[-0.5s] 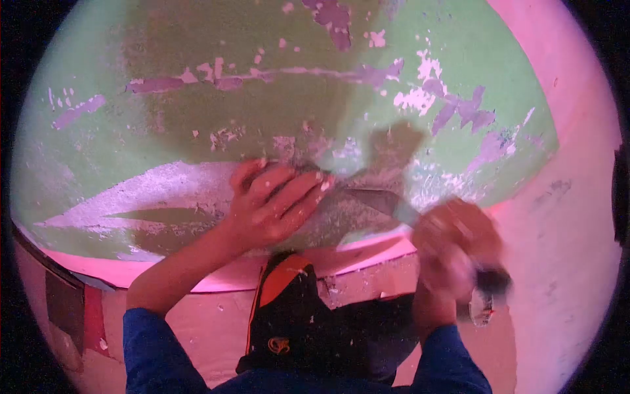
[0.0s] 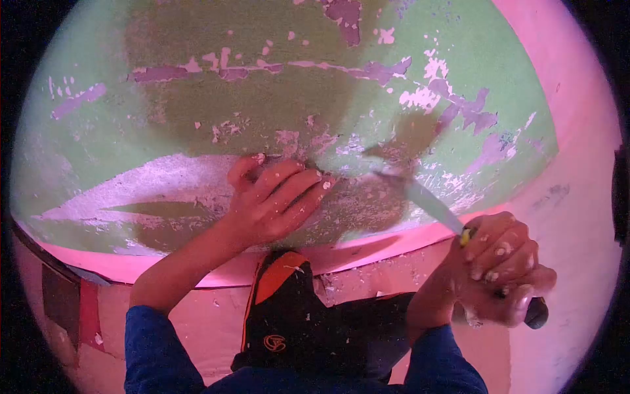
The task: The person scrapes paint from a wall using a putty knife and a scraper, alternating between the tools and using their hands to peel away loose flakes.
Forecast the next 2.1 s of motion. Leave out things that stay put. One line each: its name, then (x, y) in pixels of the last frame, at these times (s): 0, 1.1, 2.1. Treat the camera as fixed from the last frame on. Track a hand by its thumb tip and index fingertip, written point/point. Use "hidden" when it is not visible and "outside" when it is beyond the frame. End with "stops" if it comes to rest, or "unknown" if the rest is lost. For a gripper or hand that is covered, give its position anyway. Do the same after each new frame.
putty knife with black and yellow handle: (459, 230) (466, 324) (377, 315)
left hand: (308, 199)/(320, 188) (284, 205)/(283, 197) (300, 309)/(300, 295)
right hand: (473, 245)/(465, 249) (457, 302)/(450, 308) (449, 336)/(433, 309)

